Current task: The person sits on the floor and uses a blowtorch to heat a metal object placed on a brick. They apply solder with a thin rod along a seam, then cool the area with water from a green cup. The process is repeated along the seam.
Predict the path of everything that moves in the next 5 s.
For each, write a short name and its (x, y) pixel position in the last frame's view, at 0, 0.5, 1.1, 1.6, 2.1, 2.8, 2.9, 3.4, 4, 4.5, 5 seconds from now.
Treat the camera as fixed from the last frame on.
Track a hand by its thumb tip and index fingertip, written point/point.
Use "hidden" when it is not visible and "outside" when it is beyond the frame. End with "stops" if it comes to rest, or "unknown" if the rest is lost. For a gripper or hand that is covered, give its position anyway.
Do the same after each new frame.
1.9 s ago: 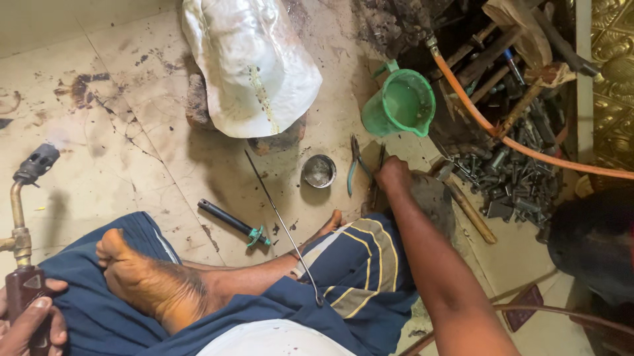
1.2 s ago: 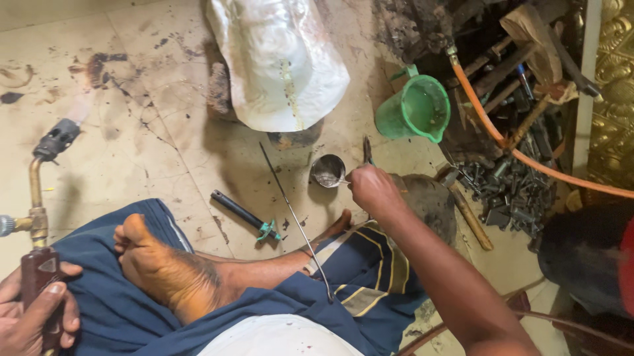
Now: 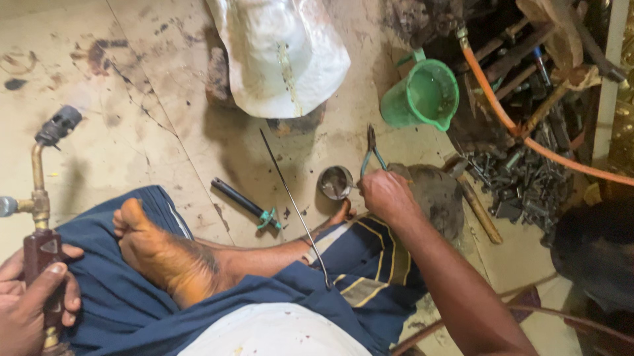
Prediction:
metal tweezers: (354, 187) (346, 182) (348, 187) (348, 180) (344, 183) (341, 186) (345, 188) (348, 187) (343, 189) (363, 183) (327, 117)
left hand: (59, 267)/(69, 261) (57, 261)/(71, 258) (56, 265)/(70, 261) (55, 268)/(69, 263) (55, 268)/(67, 263) (50, 268)/(64, 265) (50, 268)/(63, 266) (51, 269)/(65, 266) (54, 271)/(66, 268) (52, 271)/(63, 265) (64, 265)/(76, 250)
right hand: (366, 187)/(362, 190) (352, 183)/(354, 188) (361, 189)/(360, 194) (359, 188)/(355, 189) (358, 191)/(347, 188) (354, 188)/(346, 188) (357, 189)/(349, 192) (365, 192)/(354, 188) (360, 197)/(352, 193) (369, 191)/(369, 181) (336, 127)/(339, 114)

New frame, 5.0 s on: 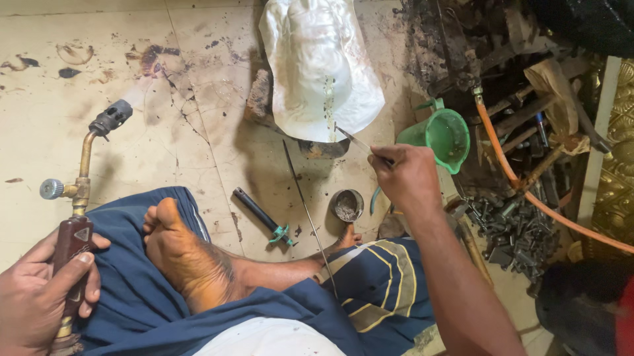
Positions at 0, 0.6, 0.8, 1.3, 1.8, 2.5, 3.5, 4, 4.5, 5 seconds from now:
brass blowtorch with maroon handle: (80, 194) (77, 194) (75, 192) (65, 193) (61, 193) (77, 189) (126, 179) (312, 197) (308, 198) (304, 195)
metal tweezers: (365, 147) (398, 204) (369, 215) (360, 215) (358, 215) (382, 160) (393, 206) (400, 216) stops
left hand: (92, 255)/(104, 241) (84, 254)/(97, 245) (79, 253)/(90, 249) (71, 253)/(82, 252) (68, 253)/(80, 253) (86, 249)/(95, 241) (127, 256)/(135, 230) (277, 287)/(279, 229) (268, 298)/(279, 235) (263, 291)/(272, 232)
right hand: (372, 157)/(375, 146) (397, 209)/(399, 195) (380, 224)/(374, 218) (375, 217)/(374, 220) (375, 219)/(372, 219) (393, 177)/(394, 162) (400, 212)/(408, 201) (291, 200)/(314, 210) (291, 205)/(295, 187) (274, 201)/(285, 182)

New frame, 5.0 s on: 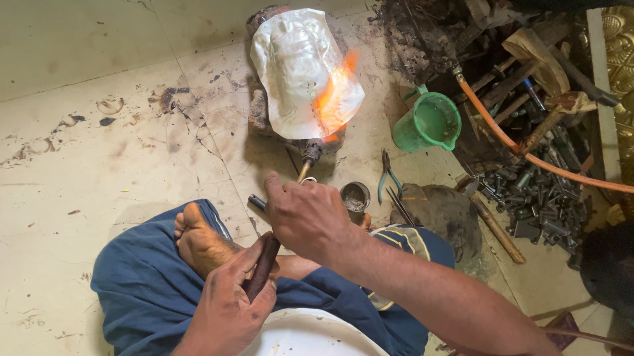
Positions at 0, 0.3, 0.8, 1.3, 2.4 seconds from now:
brass blowtorch with maroon handle: (293, 195) (294, 196) (291, 197) (292, 192) (259, 208)
left hand: (269, 283)/(272, 231) (270, 284)/(273, 238) (269, 284)/(273, 231) (265, 285)/(271, 236) (242, 283)/(246, 240)
right hand: (267, 202)/(275, 185) (267, 205)/(287, 205) (282, 212)/(281, 183) (259, 211)/(279, 171) (422, 260)/(419, 244)

